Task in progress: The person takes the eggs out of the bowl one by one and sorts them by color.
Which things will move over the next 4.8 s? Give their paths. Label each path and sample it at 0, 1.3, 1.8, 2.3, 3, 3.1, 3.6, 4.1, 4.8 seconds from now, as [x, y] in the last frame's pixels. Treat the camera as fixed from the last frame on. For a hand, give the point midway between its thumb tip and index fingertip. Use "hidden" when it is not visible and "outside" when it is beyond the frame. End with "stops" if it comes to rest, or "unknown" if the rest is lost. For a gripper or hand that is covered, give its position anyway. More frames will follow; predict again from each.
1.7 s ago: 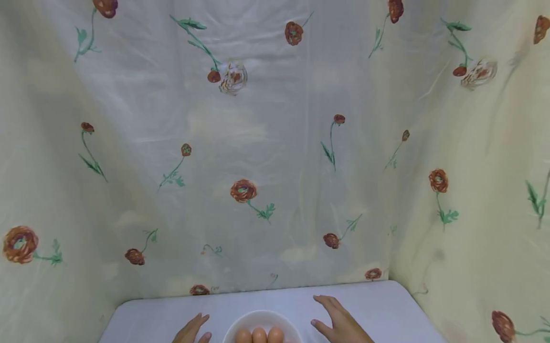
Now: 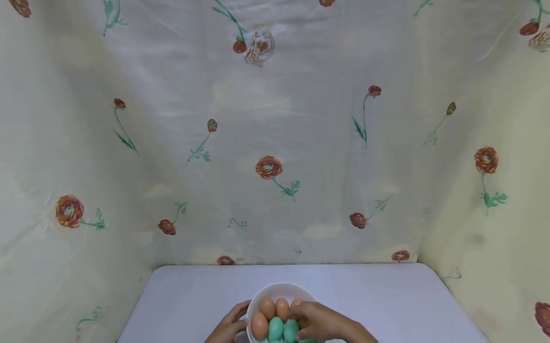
green egg: [291, 331] [289, 333] [287, 334] [288, 332] [299, 317] [302, 311] [325, 296] [347, 303] [353, 319]
right hand: [298, 318] [297, 327] [292, 331] [293, 331] [303, 310] [305, 306] [327, 290] [347, 298] [356, 313]

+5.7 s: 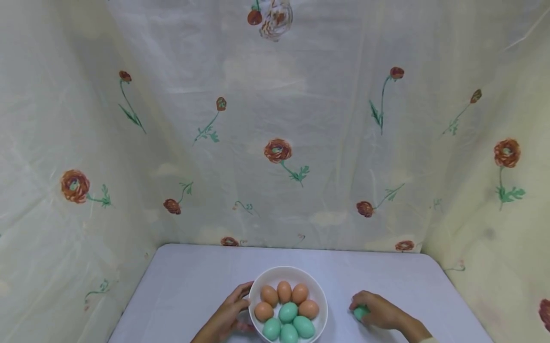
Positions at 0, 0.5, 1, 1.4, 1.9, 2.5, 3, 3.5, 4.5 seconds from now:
right hand: [363, 306] [358, 300] [344, 277] [324, 270] [304, 278] [293, 283] [292, 287] [288, 290] [290, 298]

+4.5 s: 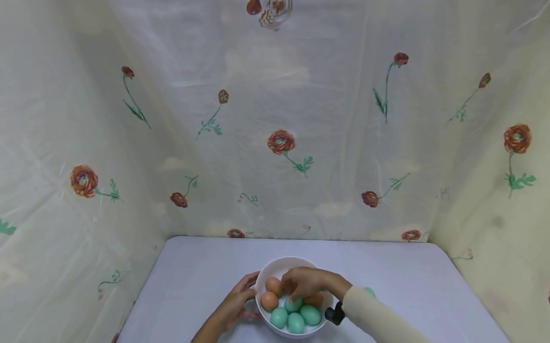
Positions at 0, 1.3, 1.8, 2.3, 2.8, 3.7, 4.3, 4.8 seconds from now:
green egg: [293, 303] hidden [291, 286] [327, 264] [365, 268] [387, 300] stops

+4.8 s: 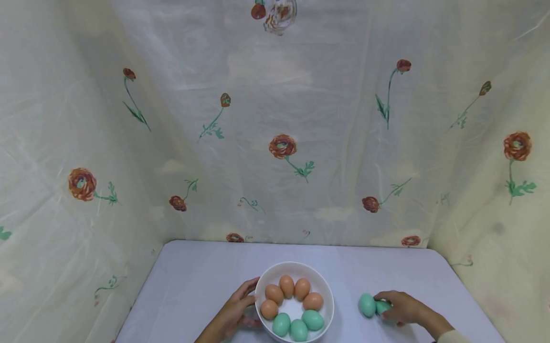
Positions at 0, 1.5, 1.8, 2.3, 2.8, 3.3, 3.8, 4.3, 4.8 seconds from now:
green egg: [282, 324] [282, 324] [282, 324] [282, 324] [282, 324] [282, 328] [280, 327] [279, 325] [284, 312]
right hand: [380, 298] [305, 285] [293, 293] [285, 305] [283, 308] [283, 311] [285, 314] [285, 319] [291, 305]

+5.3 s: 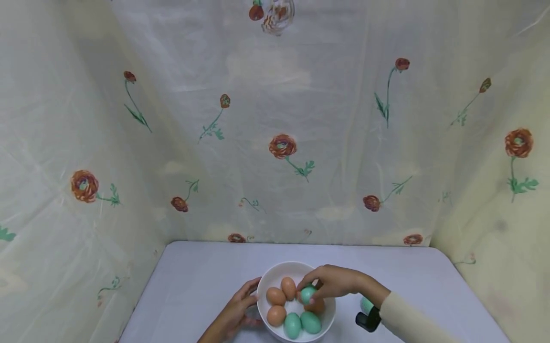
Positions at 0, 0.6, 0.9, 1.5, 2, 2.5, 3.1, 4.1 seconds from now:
green egg: [308, 295] [364, 288] [391, 294] [411, 302] [409, 309] [407, 312] stops
right hand: [312, 288] [362, 282] [387, 287] [406, 295] [404, 300] [402, 304] [402, 299] [332, 279]

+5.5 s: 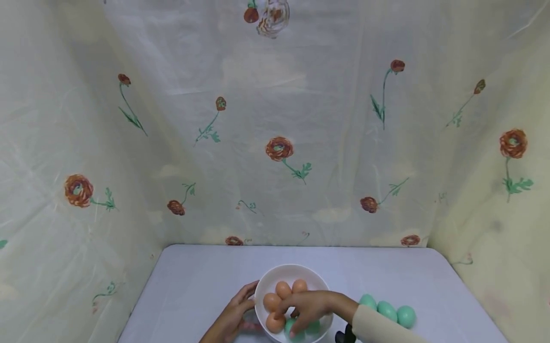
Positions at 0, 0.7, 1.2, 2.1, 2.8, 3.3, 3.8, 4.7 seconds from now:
green egg: [294, 330] [299, 331] [301, 331] [302, 322] [318, 309] [363, 294] [400, 309] [431, 327]
right hand: [294, 314] [295, 318] [295, 320] [305, 317] [319, 302] [359, 287] [395, 298] [420, 311]

